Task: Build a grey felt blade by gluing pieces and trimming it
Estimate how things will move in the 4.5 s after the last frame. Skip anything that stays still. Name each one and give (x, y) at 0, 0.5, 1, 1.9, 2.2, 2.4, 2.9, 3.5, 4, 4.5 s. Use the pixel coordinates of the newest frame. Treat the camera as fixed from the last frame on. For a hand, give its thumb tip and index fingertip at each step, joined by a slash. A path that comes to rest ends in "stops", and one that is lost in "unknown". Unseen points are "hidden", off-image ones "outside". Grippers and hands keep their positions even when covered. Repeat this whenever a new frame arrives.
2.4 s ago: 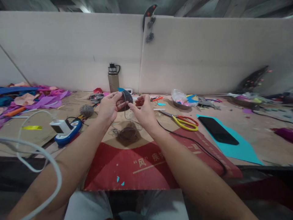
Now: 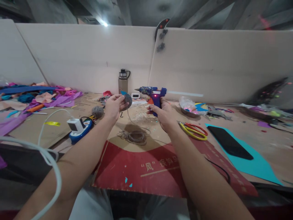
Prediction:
grey crescent blade with blue tip: (128, 100) (130, 100) (130, 101) (130, 100) (130, 100) (130, 100) (132, 100) (136, 101) (139, 107) (141, 106)
blue hot glue gun: (155, 95) (147, 99) (146, 99) (148, 98) (148, 98) (148, 98) (154, 98) (161, 115) hidden hidden
left hand: (124, 96)/(123, 97) (128, 97)/(126, 98) (128, 98)/(127, 98) (128, 97)/(126, 98) (129, 97)/(127, 98) (129, 97)/(127, 98) (129, 97)/(127, 98) (135, 102)/(134, 101) (139, 103)/(138, 102) (139, 103)/(138, 103)
right hand: (151, 105)/(151, 101) (144, 109)/(143, 103) (144, 109)/(143, 102) (145, 109)/(144, 99) (145, 109)/(144, 98) (145, 109)/(145, 98) (149, 107)/(148, 102) (140, 107)/(145, 105) (143, 104)/(143, 105) (145, 103)/(145, 103)

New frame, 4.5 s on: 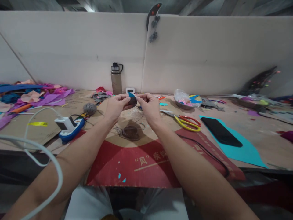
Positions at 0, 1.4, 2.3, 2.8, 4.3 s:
grey crescent blade with blue tip: (133, 101) (135, 108) (135, 106) (135, 106) (139, 111)
left hand: (131, 98)/(130, 98) (134, 101)/(133, 103) (133, 100)/(133, 100) (134, 101)/(134, 102) (139, 106)/(139, 104)
right hand: (138, 98)/(137, 98) (138, 102)/(141, 103) (138, 101)/(141, 103) (137, 102)/(143, 104) (137, 102)/(141, 102)

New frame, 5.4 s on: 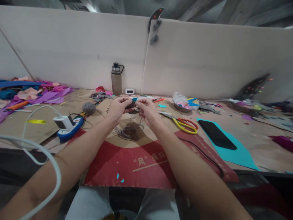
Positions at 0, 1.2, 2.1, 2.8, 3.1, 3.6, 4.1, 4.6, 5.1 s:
grey crescent blade with blue tip: (132, 105) (118, 99) (119, 100) (119, 98) (119, 100) (125, 97) (128, 102) (130, 104) (131, 110)
blue hot glue gun: hidden (153, 96) (137, 96) (139, 96) (148, 100) (153, 106) (158, 112) stops
left hand: (134, 99)/(131, 101) (115, 92)/(116, 92) (119, 92)/(118, 94) (118, 91)/(118, 93) (119, 92)/(118, 93) (124, 95)/(124, 96) (129, 97)/(127, 97) (131, 98)/(130, 99) (132, 100)/(132, 99)
right hand: (137, 102)/(140, 102) (152, 106)/(154, 102) (137, 106)/(135, 103) (137, 106)/(137, 98) (143, 107)/(144, 107) (140, 102)/(144, 102) (134, 99)/(134, 100) (136, 98)/(134, 99) (135, 101)/(135, 103)

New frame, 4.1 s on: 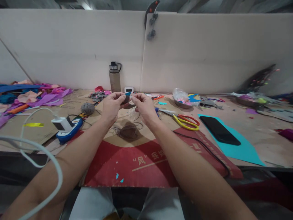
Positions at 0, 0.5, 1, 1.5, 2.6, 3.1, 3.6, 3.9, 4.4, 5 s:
grey crescent blade with blue tip: (126, 101) (128, 103) (130, 109) (132, 112) (123, 100) (110, 91) (109, 90) (109, 90) (126, 98) (127, 99)
loose grey yarn strand: (127, 131) (127, 131) (127, 131) (128, 131) (125, 129) (115, 126) (113, 128) (116, 128) stops
left hand: (127, 95)/(125, 96) (129, 97)/(128, 97) (130, 99)/(130, 98) (132, 101)/(132, 100) (118, 94)/(115, 94) (99, 88)/(97, 89) unknown
right hand: (132, 97)/(132, 99) (134, 96)/(132, 97) (133, 100)/(133, 101) (132, 101)/(135, 101) (133, 105)/(135, 108) (124, 122)/(123, 127) (142, 118)/(141, 126) (142, 113)/(143, 114) (132, 102)/(133, 99) (137, 101)/(136, 105)

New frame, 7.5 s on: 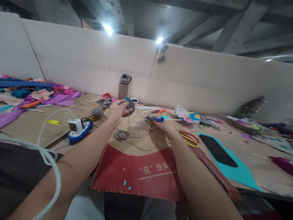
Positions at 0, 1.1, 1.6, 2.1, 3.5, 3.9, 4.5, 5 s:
grey crescent blade with blue tip: (131, 105) (132, 106) (132, 105) (132, 108) (142, 112) (142, 112) (144, 115) (144, 116)
blue hot glue gun: hidden (149, 107) (150, 106) (155, 108) hidden hidden hidden hidden
left hand: (129, 102)/(127, 101) (132, 103)/(130, 103) (131, 103)/(129, 103) (130, 103)/(128, 103) (143, 110)/(141, 110) (144, 110)/(142, 110) (144, 111)/(144, 112) (144, 111)/(144, 113)

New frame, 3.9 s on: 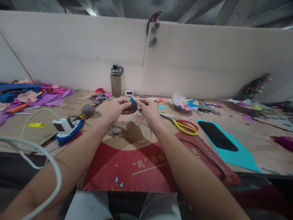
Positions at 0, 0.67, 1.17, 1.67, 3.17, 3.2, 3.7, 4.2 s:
grey crescent blade with blue tip: (133, 105) (135, 108) (135, 109) (132, 110) (128, 106) (126, 104) (119, 101) (122, 104)
blue hot glue gun: hidden hidden hidden hidden (155, 113) (155, 113) (148, 113) (152, 100)
left hand: (134, 103)/(133, 103) (134, 104)/(135, 104) (134, 104)/(134, 106) (134, 105)/(132, 103) (126, 97)/(125, 98) (124, 96)/(123, 97) (114, 92)/(113, 93) (116, 95)/(116, 96)
right hand: (137, 101)/(135, 102) (137, 102)/(139, 105) (137, 105)/(141, 107) (133, 108)/(135, 103) (132, 108)/(135, 107) (131, 108)/(134, 109) (149, 117)/(153, 119) (151, 109)/(152, 107)

